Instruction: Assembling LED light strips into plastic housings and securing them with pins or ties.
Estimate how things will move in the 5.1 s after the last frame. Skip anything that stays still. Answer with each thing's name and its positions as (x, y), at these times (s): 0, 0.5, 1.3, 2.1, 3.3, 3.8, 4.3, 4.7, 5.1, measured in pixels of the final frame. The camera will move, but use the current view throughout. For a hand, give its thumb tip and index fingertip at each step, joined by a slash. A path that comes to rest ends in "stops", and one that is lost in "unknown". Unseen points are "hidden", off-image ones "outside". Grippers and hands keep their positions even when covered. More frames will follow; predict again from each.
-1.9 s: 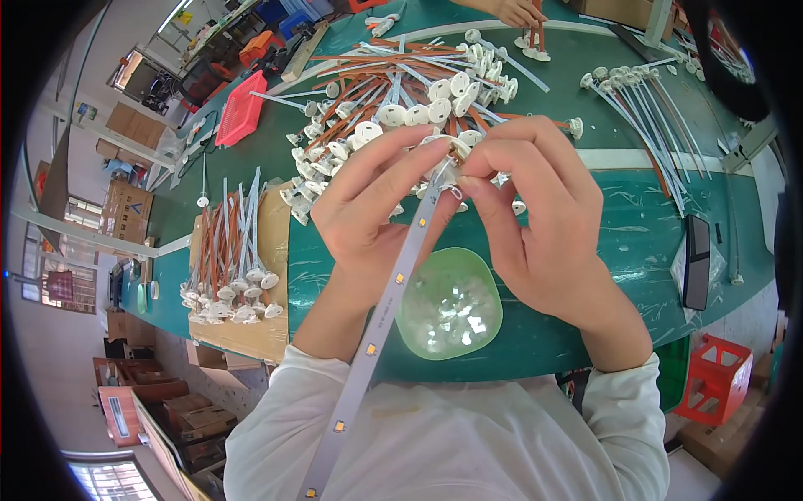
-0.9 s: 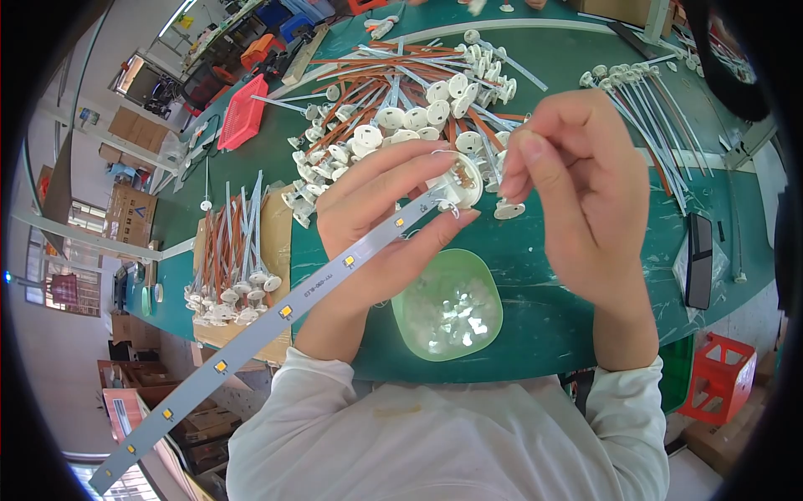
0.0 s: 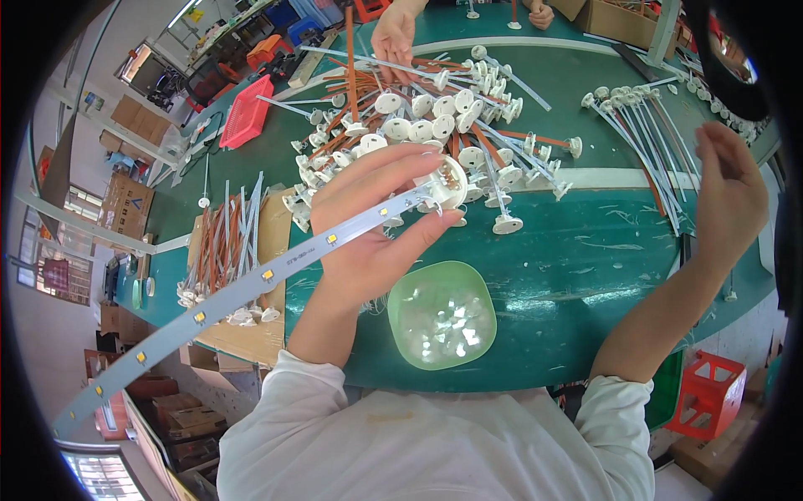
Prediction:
LED strip with round white base: (281, 267) (287, 283) (232, 188) (225, 251) hidden hidden hidden hidden hidden
small metal pin: hidden hidden hidden hidden hidden (424, 317) (427, 304) (438, 292) (556, 205)
left hand: (456, 216)/(439, 160) (456, 219)/(445, 164) (285, 246)/(275, 235) (243, 287)/(225, 279) (390, 326)/(384, 317) (420, 324)/(417, 319) (371, 287)/(360, 278) (370, 250)/(363, 237) (400, 136)/(374, 131)
right hand: (702, 136)/(704, 126) (708, 137)/(713, 136) (685, 126)/(690, 122) (456, 284)/(437, 272) (435, 303)/(432, 297) (431, 317)/(426, 310) (445, 313)/(430, 303) (455, 296)/(451, 290) (580, 220)/(589, 205)

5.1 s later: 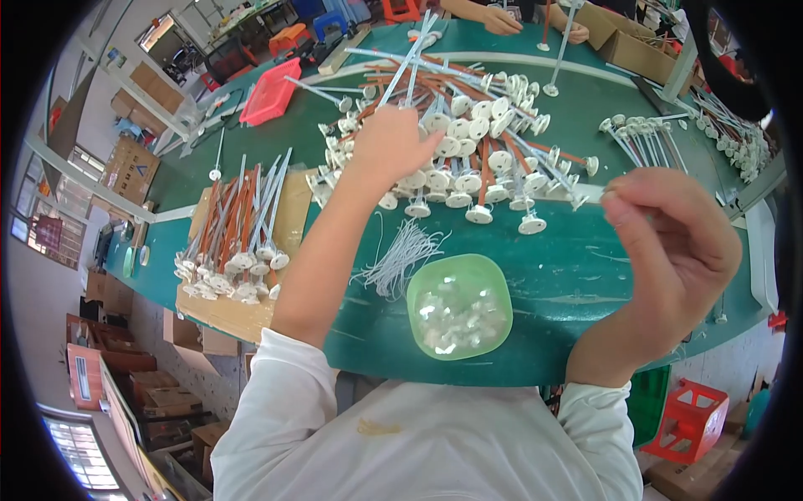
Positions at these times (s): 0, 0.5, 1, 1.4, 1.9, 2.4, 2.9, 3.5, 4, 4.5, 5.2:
LED strip with round white base: (399, 75) (399, 75) (414, 38) outside (528, 132) (569, 198) (582, 196) (625, 135) (626, 126) (614, 115) (628, 131)
small metal pin: (606, 189) (698, 191) (685, 178) (632, 163) (506, 192) (558, 153) (579, 159) (552, 163) (551, 146) (540, 137) hidden
left hand: (438, 131)/(411, 123) (392, 104)/(378, 103) (373, 104)/(366, 104) (395, 78)/(399, 84) (505, 212)/(511, 209) (499, 241)/(542, 230) (492, 246)/(536, 240) (517, 260)/(538, 236) (515, 248)/(526, 240) (525, 253)/(536, 240) (526, 258)/(527, 239)
right hand: (621, 204)/(632, 189) (694, 209)/(709, 196) (688, 190)/(702, 175) (642, 173)/(652, 156) (523, 200)/(517, 179) (569, 170)/(571, 146) (580, 175)/(588, 155) (567, 177)/(573, 167) (566, 159)/(573, 145) (557, 152)/(558, 145) (527, 177)/(533, 162)

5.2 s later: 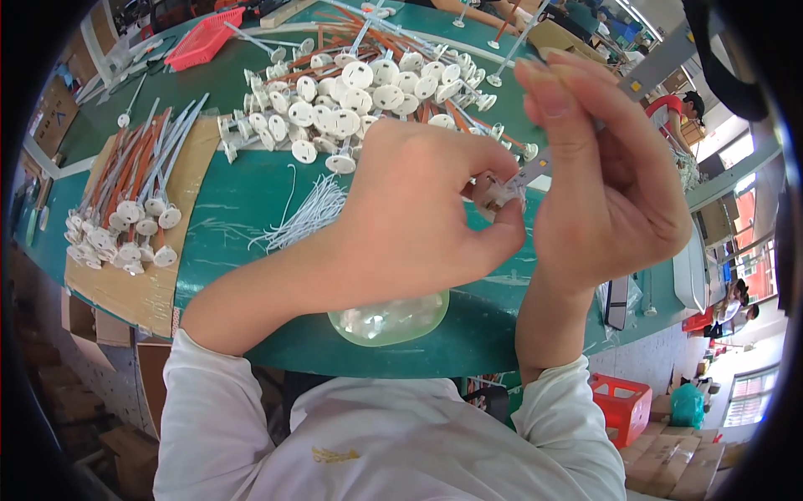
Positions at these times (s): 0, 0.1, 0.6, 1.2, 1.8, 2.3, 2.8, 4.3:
LED strip with round white base: (627, 90) (635, 90) (619, 81) (656, 104) (595, 175) (608, 175) (619, 238) (650, 286)
left hand: (500, 209)/(501, 187) (501, 208)/(499, 189) (494, 216)/(516, 201) (517, 208)/(535, 186) (537, 214)/(546, 179) (534, 224)/(547, 185) (520, 229)/(555, 184) (523, 262)/(559, 230)
right hand: (549, 86)/(565, 66) (552, 88)/(570, 66) (549, 93)/(561, 72) (585, 101)/(597, 85) (617, 110)/(611, 82) (643, 132)/(641, 106) (716, 361)/(702, 375) (710, 350)/(702, 358)

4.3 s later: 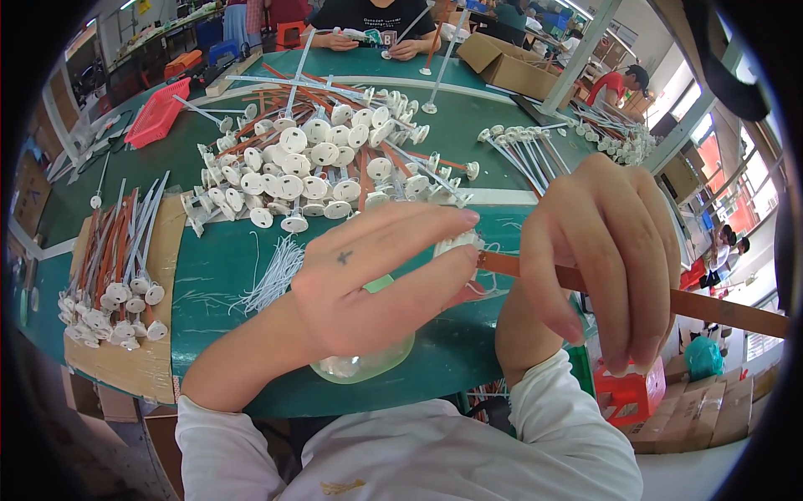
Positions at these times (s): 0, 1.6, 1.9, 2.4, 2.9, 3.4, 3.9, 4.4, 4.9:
LED strip with round white base: (571, 278) (487, 218) (240, 52) (184, 80) (187, 64) (196, 168) (202, 163) (180, 174) (164, 184)
small metal pin: hidden hidden hidden (360, 157) (349, 166) (367, 154) (365, 163) (359, 180) (383, 188)
left hand: (453, 284)/(468, 251) (452, 310)/(480, 250) (347, 177)/(371, 109) (321, 176)/(338, 80) (319, 177)/(345, 83) (331, 183)/(350, 81) (361, 194)/(354, 88) (359, 200)/(347, 86) (377, 246)/(361, 103)
right hand: (654, 322)/(656, 328) (539, 173)/(536, 169) (437, 136)/(437, 114) (373, 173)/(376, 146) (371, 184)/(361, 157) (380, 165)/(389, 147) (379, 175)/(378, 151) (387, 182)/(379, 166) (395, 204)/(399, 185)

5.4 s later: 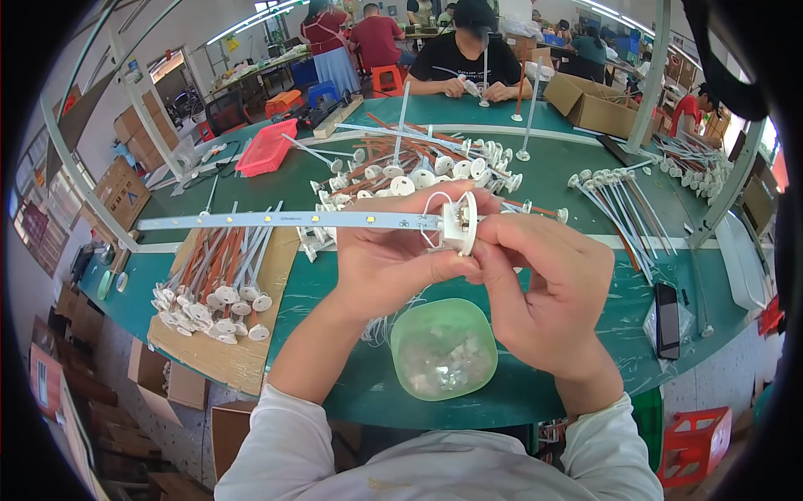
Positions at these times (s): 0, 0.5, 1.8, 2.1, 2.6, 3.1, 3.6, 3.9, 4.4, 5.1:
LED strip with round white base: (311, 219) (302, 233) (417, 120) (438, 122) (480, 115) (450, 122) (469, 136) (476, 141) (472, 136) (498, 113)
left hand: (469, 281)/(465, 176) (470, 266)/(487, 214) (459, 243)/(474, 181) (465, 244)/(480, 179) (464, 242)/(461, 200) (464, 261)/(470, 171) (465, 278)/(479, 182) (465, 288)/(481, 187) (469, 280)/(481, 182) (476, 260)/(485, 168)
right hand: (487, 241)/(484, 233) (488, 257)/(475, 226) (580, 169)/(577, 156) (495, 234)/(487, 211) (490, 207)/(489, 202) (540, 179)/(542, 171) (503, 239)/(496, 220) (490, 253)/(491, 234) (492, 238)/(492, 221) (520, 230)/(520, 219)

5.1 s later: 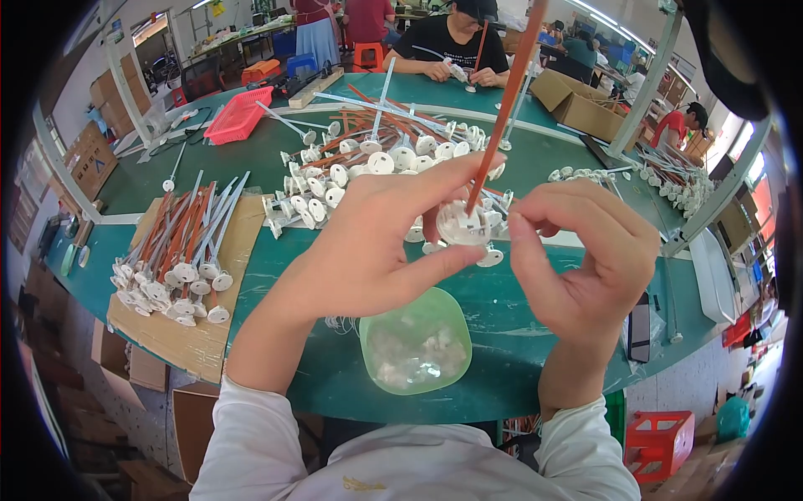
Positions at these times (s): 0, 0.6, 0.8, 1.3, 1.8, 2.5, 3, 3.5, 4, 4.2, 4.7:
LED strip with round white base: (511, 94) (533, 94) (549, 103) (520, 98) (552, 124) (604, 160) (610, 230) (283, 57) (326, 70) (368, 60) (387, 82)
left hand: (467, 253)/(488, 151) (440, 220)/(462, 145) (441, 222)/(464, 150) (455, 234)/(476, 151) (478, 252)/(477, 194) (480, 267)/(493, 220) (493, 287)/(511, 224) (260, 142)/(245, 112) (285, 148)/(297, 137) (323, 140)/(336, 131) (340, 129)/(354, 126)
right hand: (521, 224)/(526, 213) (469, 215)/(476, 194) (474, 212)/(478, 195) (493, 210)/(495, 199) (489, 192)/(490, 173) (530, 188)/(523, 177) (633, 231)/(630, 198) (691, 181)/(674, 168) (630, 160)/(620, 156) (554, 138)/(549, 133) (464, 150)/(454, 149)

